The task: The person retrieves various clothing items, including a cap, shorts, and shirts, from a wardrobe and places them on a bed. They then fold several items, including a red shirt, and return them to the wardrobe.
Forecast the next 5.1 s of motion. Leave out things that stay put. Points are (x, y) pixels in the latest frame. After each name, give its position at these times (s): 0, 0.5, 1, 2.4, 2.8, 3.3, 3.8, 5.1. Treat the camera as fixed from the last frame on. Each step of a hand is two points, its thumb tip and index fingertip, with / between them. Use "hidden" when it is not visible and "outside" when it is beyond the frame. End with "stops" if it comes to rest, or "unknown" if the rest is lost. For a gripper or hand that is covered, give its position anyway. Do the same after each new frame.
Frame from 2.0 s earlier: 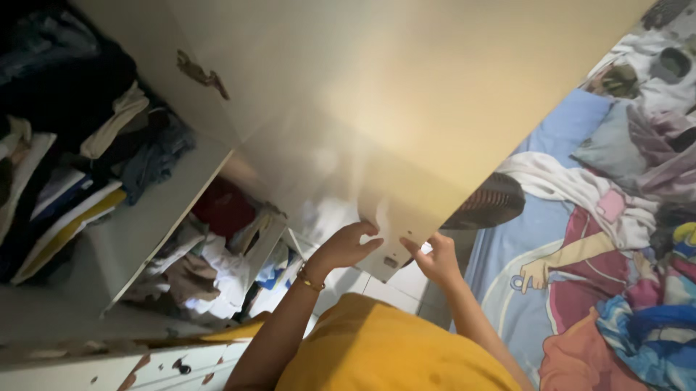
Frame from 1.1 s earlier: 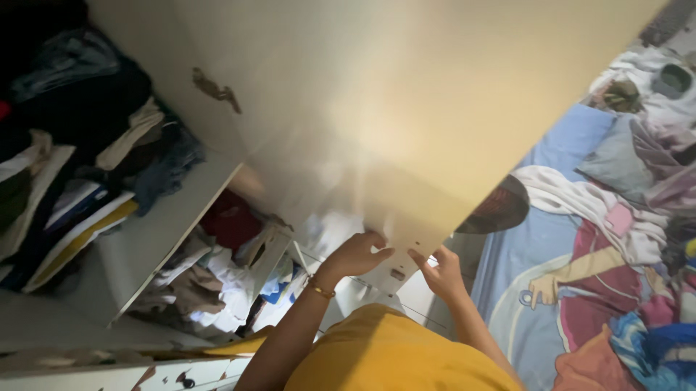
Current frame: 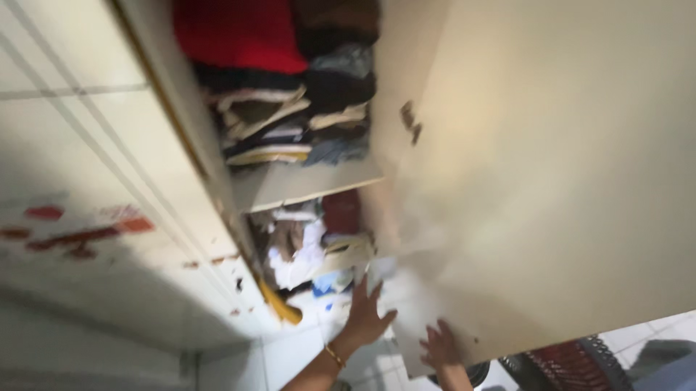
folded beige and brown clothes: (291, 236) (291, 236) (291, 236) (301, 238) (336, 256) (398, 377) outside hidden
left hand: (395, 310)/(379, 279) (345, 326)/(324, 295) (330, 296)/(318, 273) (266, 309)/(262, 306) (285, 270)/(299, 275) (361, 340)/(368, 352) outside (289, 291)/(300, 291)
right hand: (436, 332)/(436, 325) (380, 334)/(398, 296) (363, 315)/(371, 290) (304, 213)/(314, 202) (344, 267)/(343, 260) outside/(431, 381) outside (333, 350)/(342, 329)

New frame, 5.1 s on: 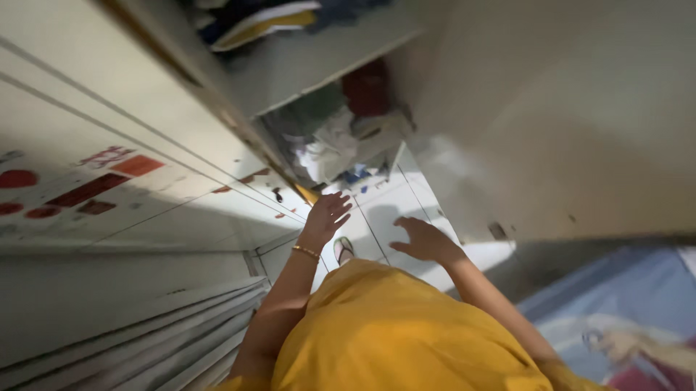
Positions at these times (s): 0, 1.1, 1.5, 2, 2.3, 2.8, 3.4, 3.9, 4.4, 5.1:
pale green clothes bundle: (313, 111) (335, 132) (340, 140) (377, 172) (423, 219) (474, 264) outside outside stops
grey and white garment: hidden hidden hidden hidden (305, 144) (363, 194) (525, 299) outside outside hidden
left hand: (332, 196)/(342, 193) (323, 159)/(319, 165) (302, 128)/(283, 136) (301, 123)/(295, 137) (294, 126)/(295, 139) (384, 210)/(383, 219) (526, 341)/(511, 341) outside (425, 255)/(420, 258) (333, 184)/(338, 180)
right hand: (393, 246)/(397, 224) (336, 113)/(344, 111) (345, 127)/(343, 135) (399, 183)/(390, 182) (453, 222)/(445, 221) (509, 285)/(494, 279) outside outside (533, 335)/(522, 320) (358, 164)/(359, 135)

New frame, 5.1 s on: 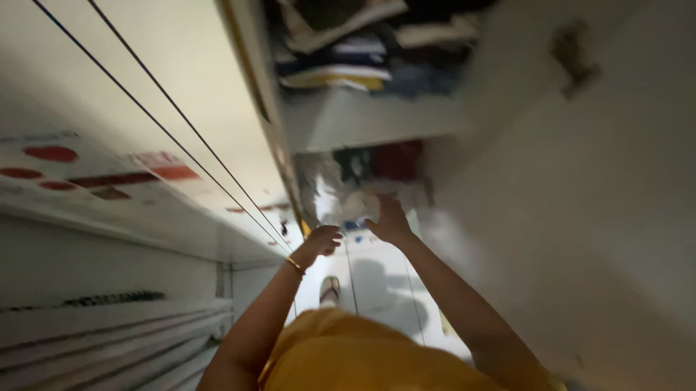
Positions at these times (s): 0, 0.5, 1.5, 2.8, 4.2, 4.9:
dark green and white clothes: (352, 165) (358, 203) (372, 290) outside stops
left hand: (335, 232)/(340, 229) (334, 231)/(329, 231) (365, 260)/(374, 264) (419, 319)/(420, 327) (322, 242)/(323, 243) (331, 194)/(327, 193)
right hand: (367, 221)/(376, 195) (352, 147)/(354, 127) (385, 321)/(385, 305) outside (361, 148)/(366, 136) (376, 201)/(386, 193)

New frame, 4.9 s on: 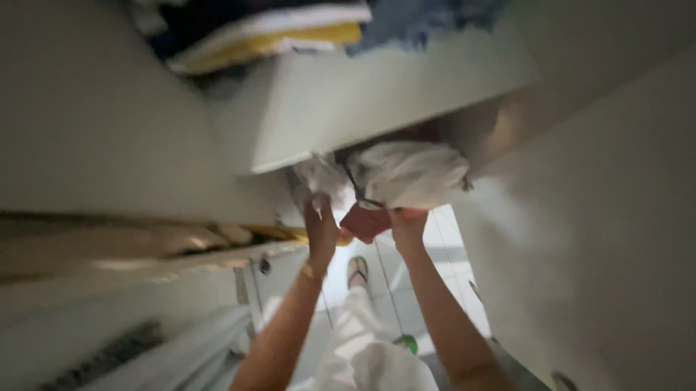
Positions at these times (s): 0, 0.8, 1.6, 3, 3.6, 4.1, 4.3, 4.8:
white and red clothes bundle: (400, 185) (441, 228) (465, 302) outside outside hidden hidden hidden
small black garment: hidden (389, 197) (398, 285) outside outside outside hidden hidden
maroon cap: (415, 150) (415, 150) (416, 160) outside outside outside (309, 377) (323, 374)
left hand: (324, 203)/(321, 197) (390, 220)/(386, 191) (410, 135)/(385, 118) outside outside (305, 358)/(317, 333) (289, 349)/(299, 325) (295, 358)/(310, 334)
right hand: (386, 202)/(397, 189) (417, 243)/(426, 212) (442, 318)/(440, 282) outside outside outside/(399, 390) (400, 375)/(392, 351) (403, 274)/(400, 261)

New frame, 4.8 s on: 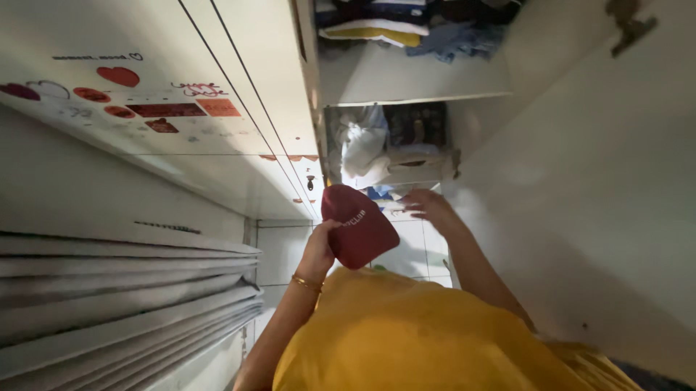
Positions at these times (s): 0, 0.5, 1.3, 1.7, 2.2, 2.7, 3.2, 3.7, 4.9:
maroon cap: (358, 225) (376, 205) (372, 236) (374, 268) (311, 267) (245, 300) (280, 333) hidden (248, 386)
black and yellow shorts: (415, 123) (406, 129) (417, 128) (425, 212) (412, 293) (352, 332) (351, 263) (326, 349) (327, 363)
left hand: (336, 222)/(345, 216) (360, 204)/(357, 200) (359, 235)/(355, 232) (367, 248)/(366, 242) (301, 275)/(296, 265) (214, 301)/(215, 297) (266, 315)/(290, 309) (316, 344)/(297, 318) (349, 383)/(325, 360)
right hand: (411, 196)/(408, 194) (398, 97)/(408, 83) (436, 110)/(439, 112) (452, 225)/(447, 226) (450, 312)/(444, 294) (390, 314)/(382, 281) (376, 279)/(381, 248) (368, 363)/(363, 330) (350, 368)/(345, 315)

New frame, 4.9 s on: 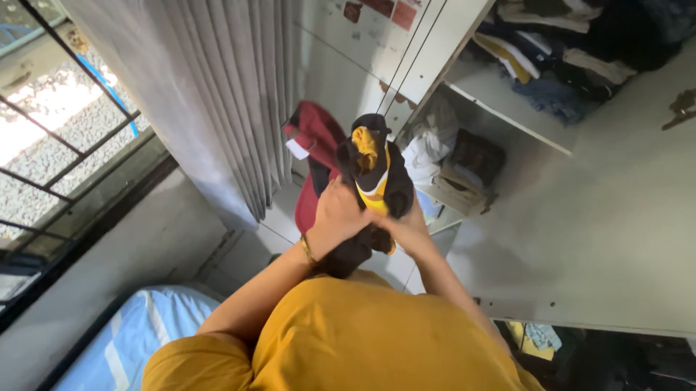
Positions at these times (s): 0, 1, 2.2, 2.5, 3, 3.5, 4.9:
maroon cap: (315, 163) (378, 196) outside outside outside outside hidden
black and yellow shorts: (372, 185) (426, 221) outside outside outside outside hidden
left hand: (376, 208)/(372, 182) (427, 217)/(425, 206) outside outside outside (130, 366)/(131, 360) (382, 150)/(395, 112)
right hand: (372, 213)/(388, 183) (403, 261)/(429, 221) outside/(146, 383) (204, 389)/(189, 381) (218, 312)/(204, 308) (251, 259)/(239, 246) (485, 193)/(494, 184)

